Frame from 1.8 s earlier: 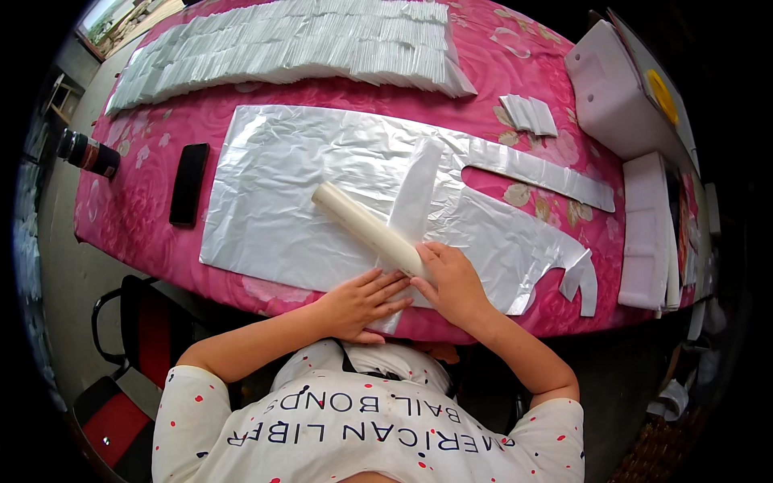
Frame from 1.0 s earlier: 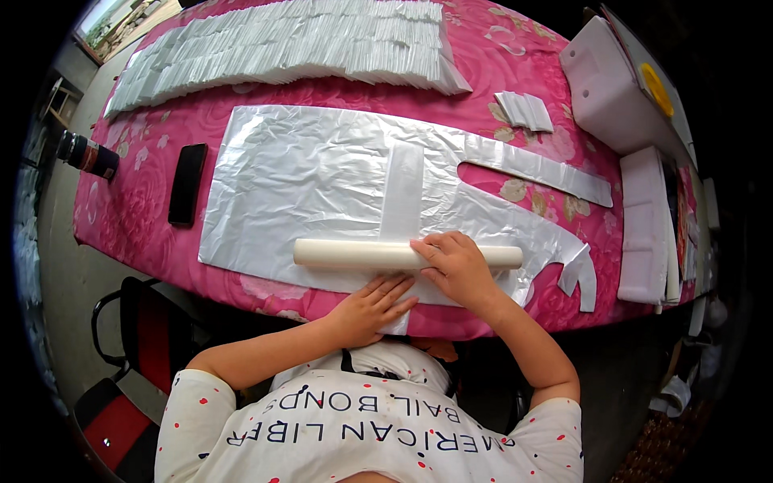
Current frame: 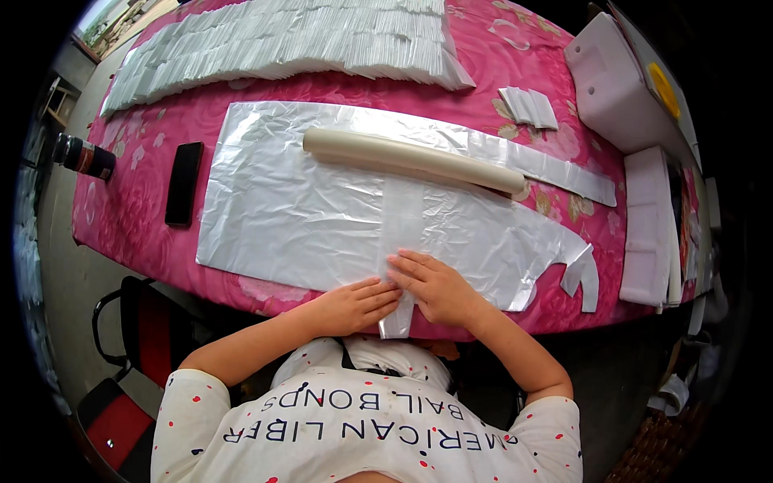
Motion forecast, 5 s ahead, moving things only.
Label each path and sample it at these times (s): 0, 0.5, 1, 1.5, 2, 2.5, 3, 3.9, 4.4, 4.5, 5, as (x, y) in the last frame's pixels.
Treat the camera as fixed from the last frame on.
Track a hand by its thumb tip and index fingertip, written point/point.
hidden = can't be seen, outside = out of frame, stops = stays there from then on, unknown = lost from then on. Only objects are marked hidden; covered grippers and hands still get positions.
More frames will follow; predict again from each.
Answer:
folded white plastic strip: (400, 239) (399, 243) (401, 214) (403, 214) (404, 213) (403, 213) (406, 216) (394, 219) stops
left hand: (374, 318)/(397, 303) (380, 289)/(396, 268) (393, 239)/(383, 205) (408, 289)/(402, 238) (409, 293)/(401, 239) (399, 271)/(399, 232) (387, 259)/(398, 238) (382, 231)/(364, 191) (408, 256)/(404, 205) (413, 256)/(400, 200) (417, 262)/(397, 196)
right hand: (417, 292)/(393, 270) (416, 275)/(404, 262) (413, 236)/(415, 246) (412, 233)/(415, 245) (409, 239)/(417, 246) (414, 251)/(405, 220) (428, 237)/(411, 219) (409, 222)/(412, 234) (408, 219)/(414, 235) (408, 219)/(414, 235) (423, 244)/(437, 238)

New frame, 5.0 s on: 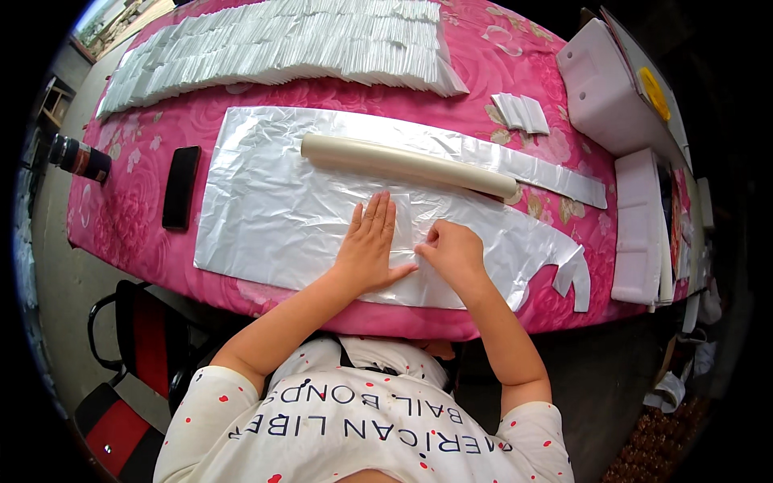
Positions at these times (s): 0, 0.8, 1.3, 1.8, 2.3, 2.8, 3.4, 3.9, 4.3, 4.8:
cream roller tube: (409, 164) (409, 164) (409, 164) (409, 164) (386, 227) (417, 234) stops
folded white plastic strip: (389, 222) (433, 195) (460, 179) (543, 129) (551, 128) stops
left hand: (412, 265)/(391, 200) (304, 333)/(307, 338) (328, 321)/(328, 306) (328, 311)/(330, 300) (386, 289)/(384, 233) (424, 292)/(434, 238) (299, 230)/(275, 186) unknown
right hand: (417, 247)/(431, 241) (281, 336)/(268, 302) (476, 179)/(477, 178) (509, 121)/(522, 107) (418, 281)/(421, 247) (534, 254)/(554, 233) (523, 249)/(545, 224) (524, 245)/(545, 222) (521, 239)/(540, 214) (573, 265)/(579, 255)

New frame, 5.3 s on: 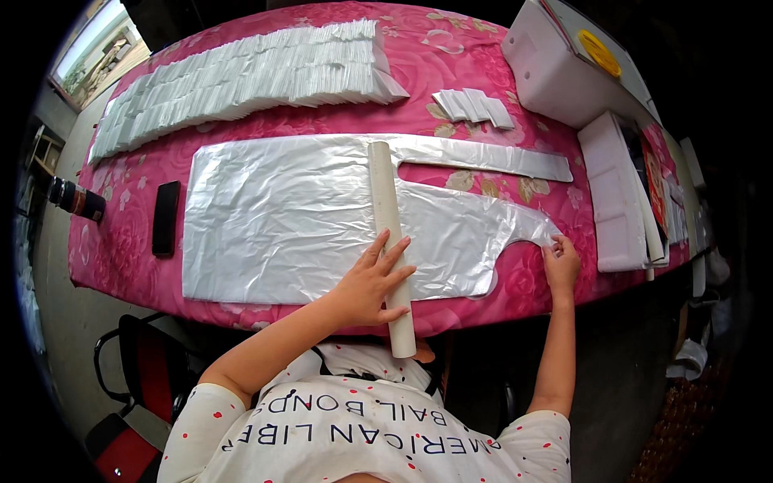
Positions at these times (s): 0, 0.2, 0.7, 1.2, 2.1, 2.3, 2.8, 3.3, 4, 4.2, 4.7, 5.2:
cream roller tube: (391, 248) (393, 247) (390, 247) (394, 251) (386, 250) (386, 250) (386, 250) (386, 250) (389, 253) (380, 253) (272, 242) (227, 239)
thin white plastic apron sheet: (355, 220) (356, 219) (351, 223) (339, 224) (329, 222) (327, 221) (329, 219) (329, 218) (323, 221) (315, 221) (299, 228) (259, 228)
left hand: (406, 310)/(412, 270) (407, 304)/(416, 264) (319, 241)/(324, 244) (280, 235)/(286, 215) (373, 258)/(374, 223) (373, 259)/(374, 225) (375, 257)/(376, 223) (379, 257)/(378, 221) (366, 213)/(363, 179) (337, 210)/(331, 172) (213, 292)/(208, 264) (245, 329)/(204, 298)
right hand: (548, 248)/(552, 241) (521, 238)/(519, 232) (379, 316)/(381, 285) (387, 332)/(407, 334) (403, 154)/(390, 172) (451, 131)/(441, 129) (471, 99)/(456, 86) (232, 279)/(228, 253) (393, 273)/(386, 237) (378, 276)/(371, 235) (279, 271)/(263, 244) (207, 246)/(199, 225)

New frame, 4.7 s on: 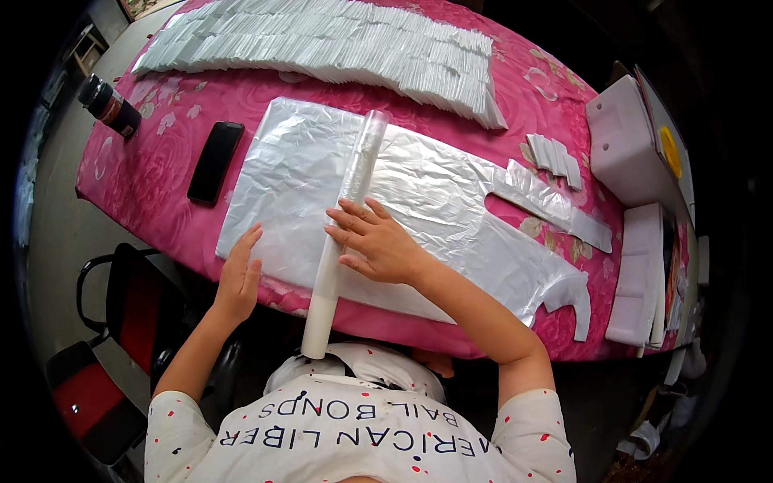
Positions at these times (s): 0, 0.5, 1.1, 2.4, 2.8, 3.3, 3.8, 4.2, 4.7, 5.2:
cream roller tube: (344, 229) (285, 207) (319, 208) (372, 175) (393, 166) (391, 196) (362, 300) (361, 300) (359, 301) (339, 316)
thin white plastic apron sheet: (345, 211) (288, 192) (330, 181) (388, 158) (407, 149) (402, 174) (400, 270) (389, 280) (390, 279) (502, 253)
left hand: (258, 263)/(259, 230) (274, 307)/(237, 262) (268, 305)/(320, 301) (346, 330)/(355, 303) (300, 310)/(359, 317) (328, 256)/(358, 266) (339, 335)/(334, 330) (337, 336)/(333, 334) (335, 333)/(332, 334) (303, 345)/(302, 332)
right hand: (341, 261)/(331, 227) (258, 207)/(255, 181) (318, 170)/(320, 143) (366, 274)/(355, 257) (368, 300)/(357, 281) (349, 286)/(355, 274) (324, 330)/(324, 312) (424, 247)/(427, 236) (447, 234)/(446, 242) (562, 223)/(558, 230)

